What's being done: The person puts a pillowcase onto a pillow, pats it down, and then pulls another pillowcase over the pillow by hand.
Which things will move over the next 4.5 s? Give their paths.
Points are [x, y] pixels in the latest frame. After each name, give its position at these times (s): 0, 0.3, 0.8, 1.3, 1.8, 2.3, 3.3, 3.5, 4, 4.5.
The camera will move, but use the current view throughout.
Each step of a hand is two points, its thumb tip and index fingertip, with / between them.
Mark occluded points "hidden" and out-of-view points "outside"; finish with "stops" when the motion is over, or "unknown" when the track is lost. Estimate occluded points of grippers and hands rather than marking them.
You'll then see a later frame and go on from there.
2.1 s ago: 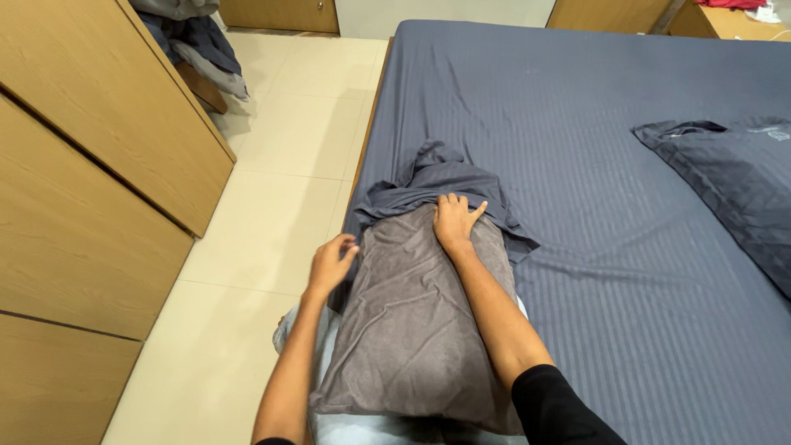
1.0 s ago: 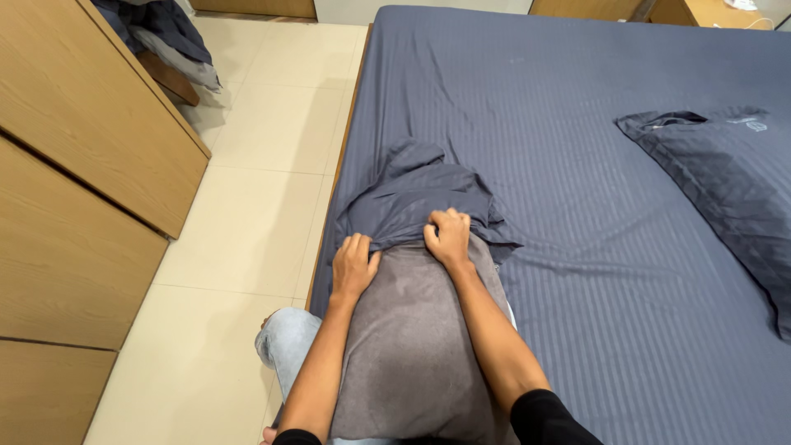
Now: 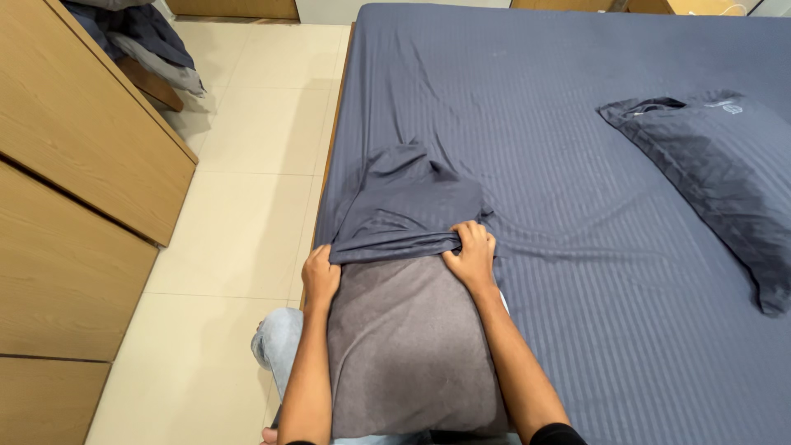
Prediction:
left hand: [330, 260]/[331, 243] [333, 272]/[331, 264] [354, 226]/[346, 212] [340, 242]/[341, 242] [329, 245]/[327, 252] [323, 262]/[312, 246] [338, 239]/[327, 219] [358, 239]/[354, 236] [357, 244]/[350, 240] [344, 238]/[344, 236]
right hand: [447, 247]/[453, 232] [457, 253]/[458, 239] [401, 231]/[407, 213] [392, 243]/[400, 237] [387, 238]/[399, 236] [396, 239]/[399, 237] [399, 232]/[408, 241] [408, 230]/[413, 232] [444, 225]/[449, 229] [454, 230]/[462, 222]

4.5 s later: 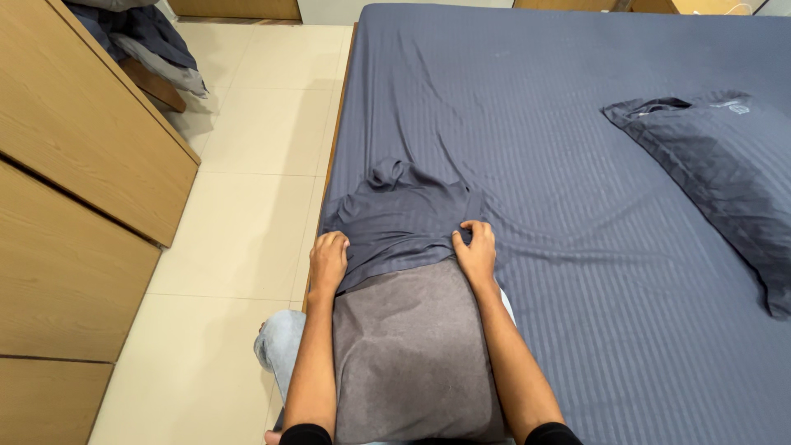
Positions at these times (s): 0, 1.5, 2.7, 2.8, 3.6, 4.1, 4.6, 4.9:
blue pillowcase: [400, 224] [395, 228] [393, 228] [393, 229] [402, 208] [401, 224] [392, 209] [393, 189]
grey pillow: [410, 341] [407, 345] [405, 340] [404, 339] [431, 318] [427, 323] [435, 296] [414, 286]
left hand: [346, 242]/[345, 240] [334, 248]/[334, 252] [336, 232]/[324, 217] [337, 234]/[327, 226] [349, 243]/[349, 241] [337, 187]/[338, 202] [300, 168]/[286, 160] [355, 206]/[347, 201]
right hand: [456, 233]/[464, 225] [455, 235]/[458, 229] [453, 235]/[468, 231] [451, 232]/[474, 227] [456, 220]/[476, 210] [455, 169]/[461, 179] [437, 149]/[455, 131] [396, 201]/[397, 190]

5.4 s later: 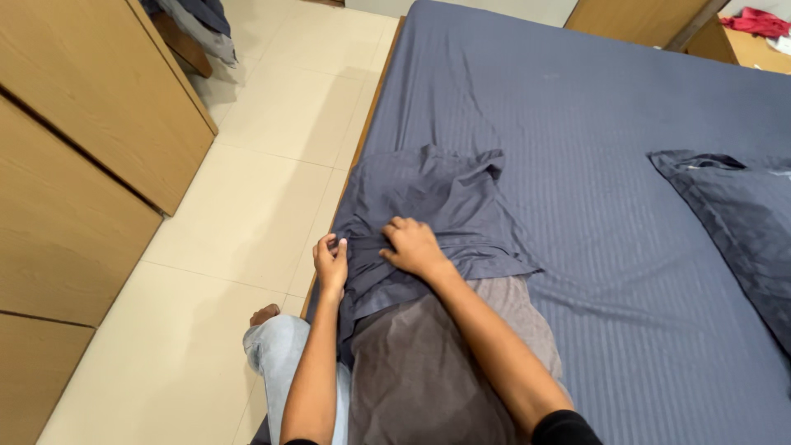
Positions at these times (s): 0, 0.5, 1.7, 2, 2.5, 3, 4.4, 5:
blue pillowcase: [429, 225] [431, 233] [434, 236] [437, 238] [434, 237] [433, 240] [421, 256] [430, 250]
left hand: [346, 241]/[340, 236] [356, 275]/[354, 284] [353, 301]/[354, 296] [352, 295]/[351, 292] [362, 252]/[361, 246] [356, 251]/[346, 249] [373, 260]/[367, 263] [382, 261]/[367, 244]
right hand: [382, 250]/[385, 234] [383, 254]/[387, 250] [395, 254]/[396, 254] [391, 261]/[392, 257] [391, 259]/[390, 255] [395, 252]/[398, 252] [478, 241]/[483, 236] [503, 250]/[508, 250]

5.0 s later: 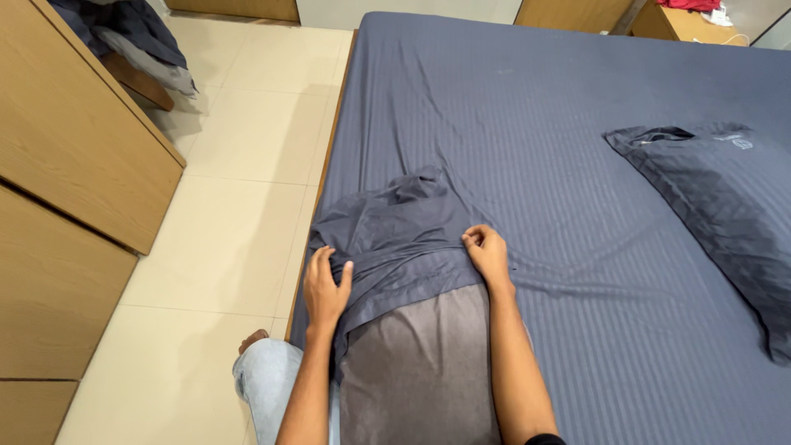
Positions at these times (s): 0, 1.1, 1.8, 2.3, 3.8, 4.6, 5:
grey pillow: [418, 358] [441, 361] [441, 364] [436, 363] [423, 365] stops
left hand: [350, 263]/[333, 249] [436, 280]/[411, 238] [434, 281]/[410, 241] [432, 281]/[408, 242] [352, 263]/[344, 249] [330, 258]/[325, 255] [340, 272]/[349, 264]
right hand: [466, 238]/[471, 237] [482, 269]/[476, 275] [479, 270]/[477, 276] [471, 240]/[471, 237] [437, 248]/[432, 248] [437, 243]/[437, 244] [436, 241]/[439, 242]

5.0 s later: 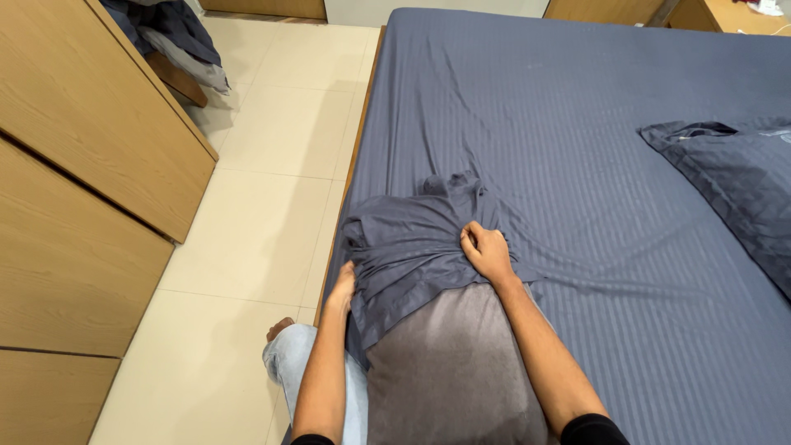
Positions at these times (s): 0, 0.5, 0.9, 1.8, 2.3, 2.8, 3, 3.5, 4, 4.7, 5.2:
left hand: [364, 263]/[372, 256] [357, 303]/[362, 294] [368, 262]/[358, 242] [346, 267]/[346, 266] [354, 264]/[356, 264] [356, 279]/[357, 281] [350, 274]/[341, 268] [433, 247]/[413, 228] [448, 257]/[428, 234] stops
right hand: [462, 233]/[465, 234] [459, 233]/[463, 233] [450, 242]/[454, 236] [390, 251]/[391, 243] [400, 251]/[402, 243] [436, 232]/[433, 216] [440, 226]/[438, 221] [463, 234]/[464, 227] [471, 230]/[472, 222] [481, 223]/[490, 224] [498, 250]/[496, 259]

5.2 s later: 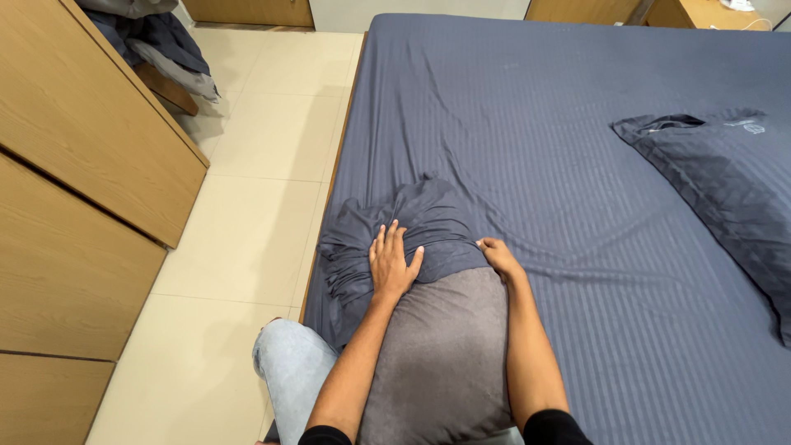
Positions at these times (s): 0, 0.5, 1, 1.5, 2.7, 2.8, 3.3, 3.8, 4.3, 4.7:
blue pillowcase: [393, 240] [393, 240] [410, 244] stops
grey pillow: [438, 344] [438, 345] [455, 351] [442, 352] [446, 345] [444, 344] [442, 346] [442, 344] [448, 343] [451, 344]
left hand: [421, 249]/[402, 228] [420, 248]/[405, 231] [436, 251]/[423, 248] [424, 251]/[410, 244] [418, 209]/[414, 202] [419, 208]/[414, 202] [421, 210]/[414, 205] [420, 209]/[414, 203] [417, 208]/[410, 204] [422, 213]/[415, 207]
right hand: [476, 240]/[475, 248] [471, 227]/[479, 215] [468, 227]/[470, 230] [468, 229]/[469, 232] [481, 259]/[483, 269] [479, 255]/[484, 261] [469, 237]/[467, 239] [472, 232]/[476, 245] [475, 251]/[482, 263] [475, 238]/[478, 229]

